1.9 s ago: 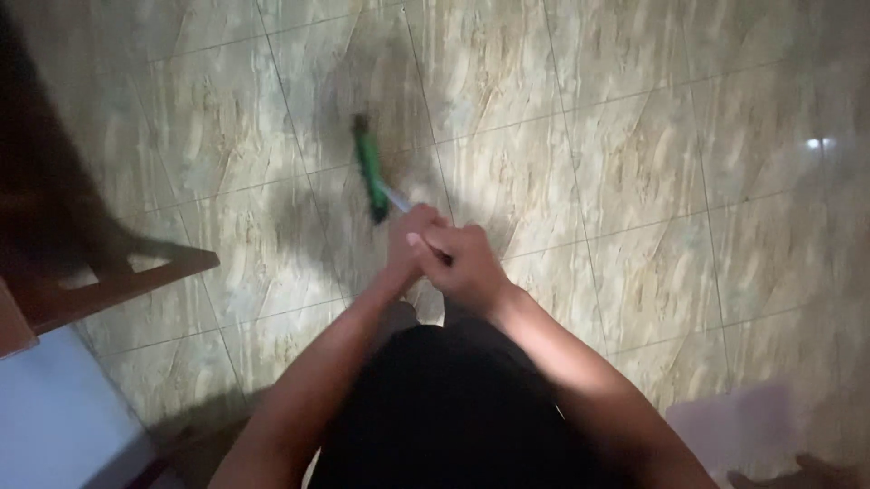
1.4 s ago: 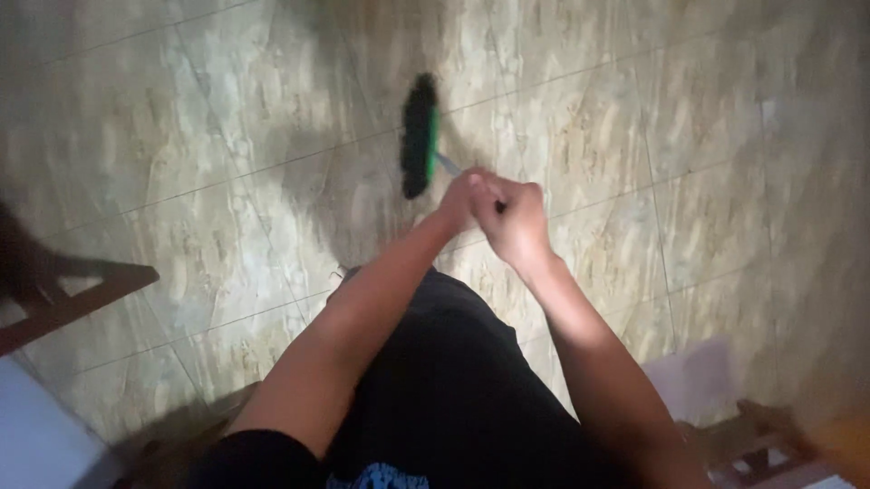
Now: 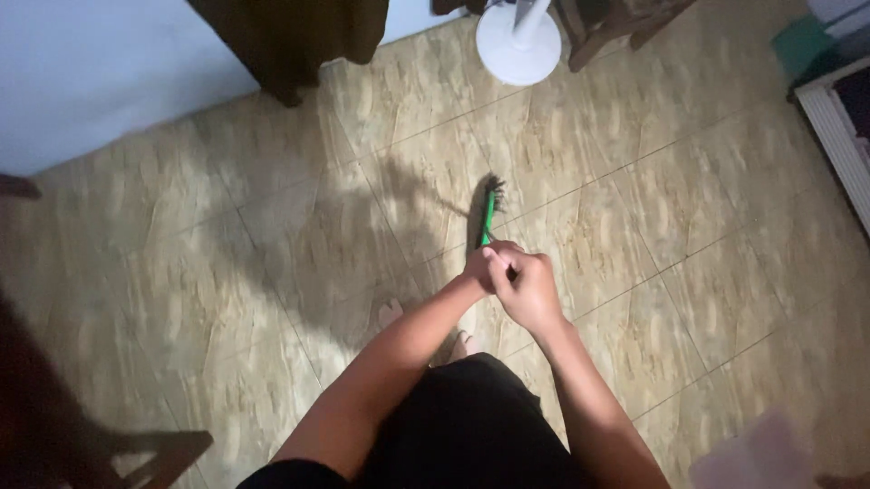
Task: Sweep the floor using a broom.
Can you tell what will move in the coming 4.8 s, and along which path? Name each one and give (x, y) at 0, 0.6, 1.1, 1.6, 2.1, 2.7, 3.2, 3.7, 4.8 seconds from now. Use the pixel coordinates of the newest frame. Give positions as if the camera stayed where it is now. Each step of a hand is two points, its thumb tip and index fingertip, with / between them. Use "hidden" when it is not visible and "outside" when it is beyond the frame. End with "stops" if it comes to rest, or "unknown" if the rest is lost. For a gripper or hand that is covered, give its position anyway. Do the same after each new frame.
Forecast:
green broom with black bristles: (488, 224) (296, 216) (460, 156) (429, 77) (389, 26) (528, 91) (494, 67) (527, 113) (527, 106)
left hand: (524, 272)/(517, 267) (368, 245)/(358, 243) (510, 216)/(506, 212) (467, 158)/(462, 154) (438, 76)/(428, 72) (512, 178)/(510, 172) (517, 152)/(515, 151) (507, 149)/(514, 165) (508, 132)/(518, 124)
right hand: (488, 256)/(504, 277) (341, 243)/(352, 247) (489, 172)/(497, 193) (436, 102)/(449, 124) (401, 53)/(414, 71) (524, 75)/(522, 90) (536, 68)/(533, 97) (502, 94)/(499, 109) (534, 169)/(538, 169)

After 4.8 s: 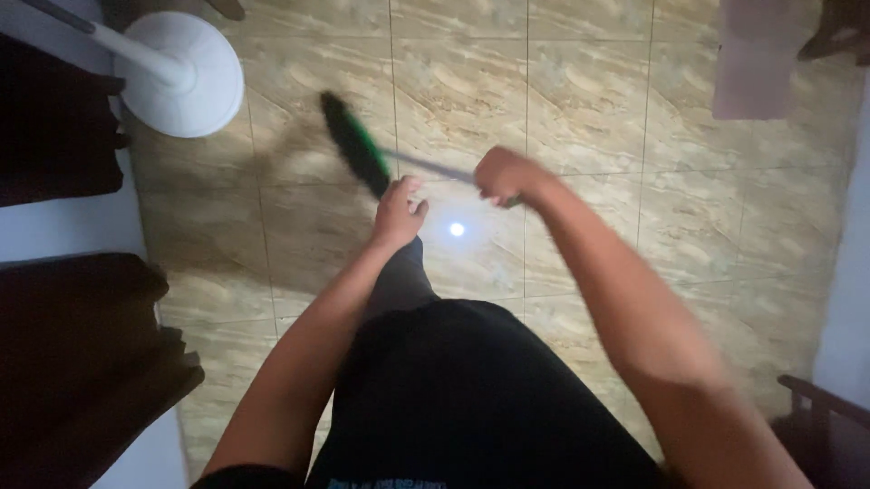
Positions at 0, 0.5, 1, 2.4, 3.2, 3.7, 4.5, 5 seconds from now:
green broom with black bristles: (387, 152) (462, 82) (374, 89) (513, 46) (471, 164) (500, 157) (544, 94) (549, 98)
left hand: (428, 206)/(421, 185) (419, 156)/(414, 149) (440, 148)/(433, 132) (485, 142)/(488, 140) (434, 205)/(439, 198) (466, 211)/(465, 202) (599, 166)/(599, 135) (582, 126)/(581, 99)
right hand: (495, 196)/(497, 190) (545, 163)/(540, 160) (483, 155)/(470, 148) (651, 94)/(633, 89) (580, 184)/(571, 176) (622, 202)/(608, 186) (640, 148)/(636, 144) (679, 110)/(665, 101)

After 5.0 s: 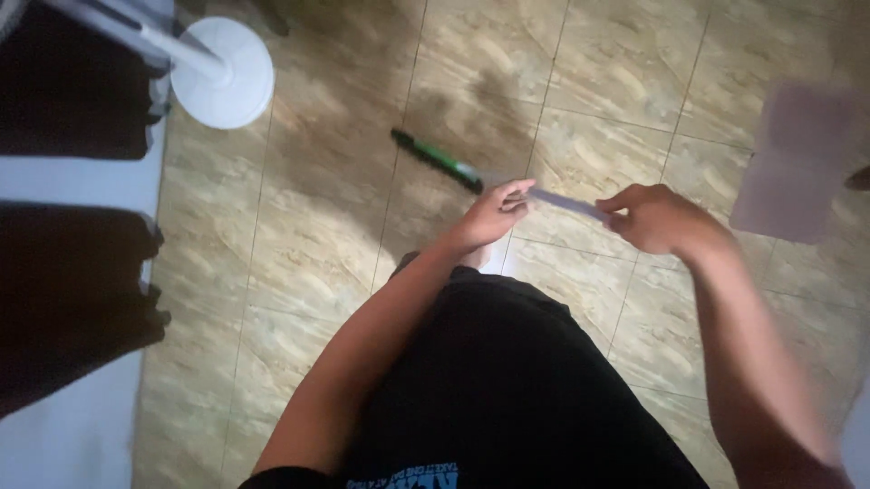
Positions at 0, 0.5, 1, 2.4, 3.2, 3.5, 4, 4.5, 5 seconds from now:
green broom with black bristles: (487, 178) (532, 80) (543, 108) (531, 135) (526, 98) (489, 193) (460, 181) (315, 391) (174, 453)
left hand: (528, 209)/(534, 183) (497, 139)/(506, 123) (540, 224)/(565, 209) (461, 236)/(447, 216) (450, 162)/(449, 166) (383, 251)/(383, 256) (388, 224)/(389, 214) (246, 398)/(249, 379) (155, 364)/(161, 363)
right hand: (604, 222)/(601, 208) (609, 163)/(603, 155) (603, 208)/(569, 242) (522, 233)/(462, 231) (497, 143)/(450, 143) (476, 255)/(390, 228) (393, 244)/(356, 231) outside outside

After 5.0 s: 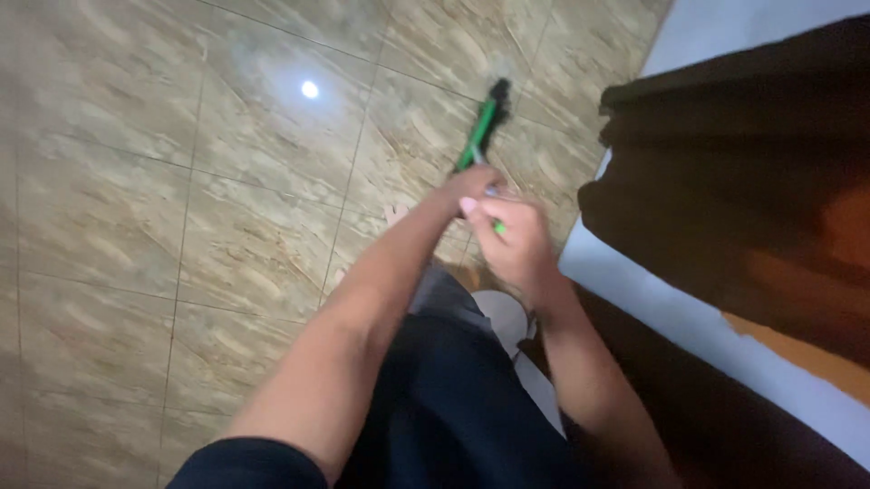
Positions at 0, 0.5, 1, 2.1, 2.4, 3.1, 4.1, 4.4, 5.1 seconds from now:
green broom with black bristles: (477, 147) (237, 129) (6, 256) hidden hidden hidden hidden hidden hidden
left hand: (501, 201)/(500, 193) (321, 160)/(307, 145) (159, 210)/(154, 214) unknown
right hand: (466, 209)/(484, 227) (245, 189)/(284, 200) outside/(43, 260) unknown

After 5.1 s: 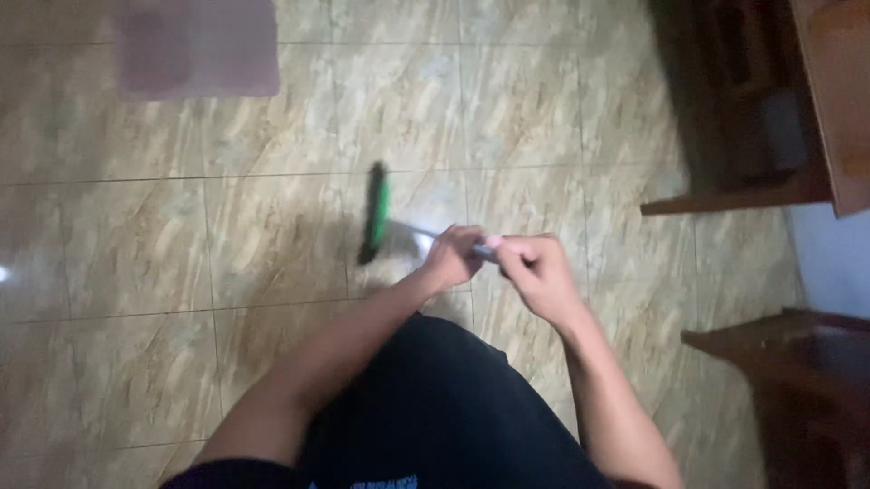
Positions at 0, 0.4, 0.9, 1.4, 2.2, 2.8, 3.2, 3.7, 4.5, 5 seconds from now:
green broom with black bristles: (402, 227) (558, 157) (525, 85) (502, 59) (499, 22) (458, 52) outside (356, 44) (311, 24) outside
left hand: (478, 254)/(477, 244) (562, 219)/(559, 208) (538, 126)/(528, 121) (522, 99)/(510, 99) (525, 45)/(522, 42) (478, 64)/(473, 71) (469, 15)/(463, 25) (394, 47)/(392, 54) (351, 27)/(351, 38) outside
right hand: (494, 243)/(507, 272) (565, 192)/(575, 214) (557, 83)/(566, 97) (528, 59)/(544, 65) outside/(546, 2) (504, 4)/(514, 11) outside outside outside outside

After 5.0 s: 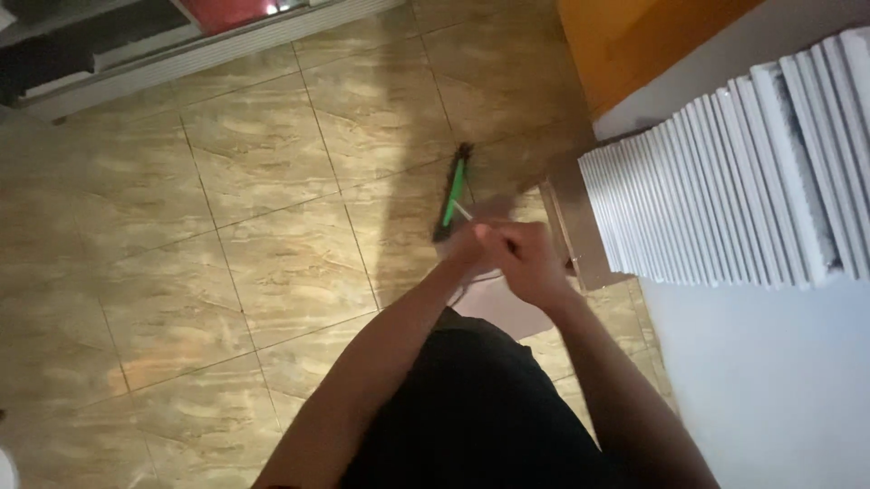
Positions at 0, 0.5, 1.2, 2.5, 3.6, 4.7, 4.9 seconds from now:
green broom with black bristles: (458, 204) (332, 199) (348, 87) (193, 99) outside (123, 89) (127, 152)
left hand: (514, 244)/(506, 244) (431, 223)/(426, 218) (418, 150)/(411, 157) (313, 72)/(306, 71) (384, 17)/(378, 17) (219, 54)/(215, 63) (215, 102)/(212, 107)
right hand: (484, 233)/(505, 255) (426, 219)/(447, 235) (305, 67)/(321, 85) outside/(262, 15) outside (114, 31)/(143, 23) (129, 72)/(157, 59)

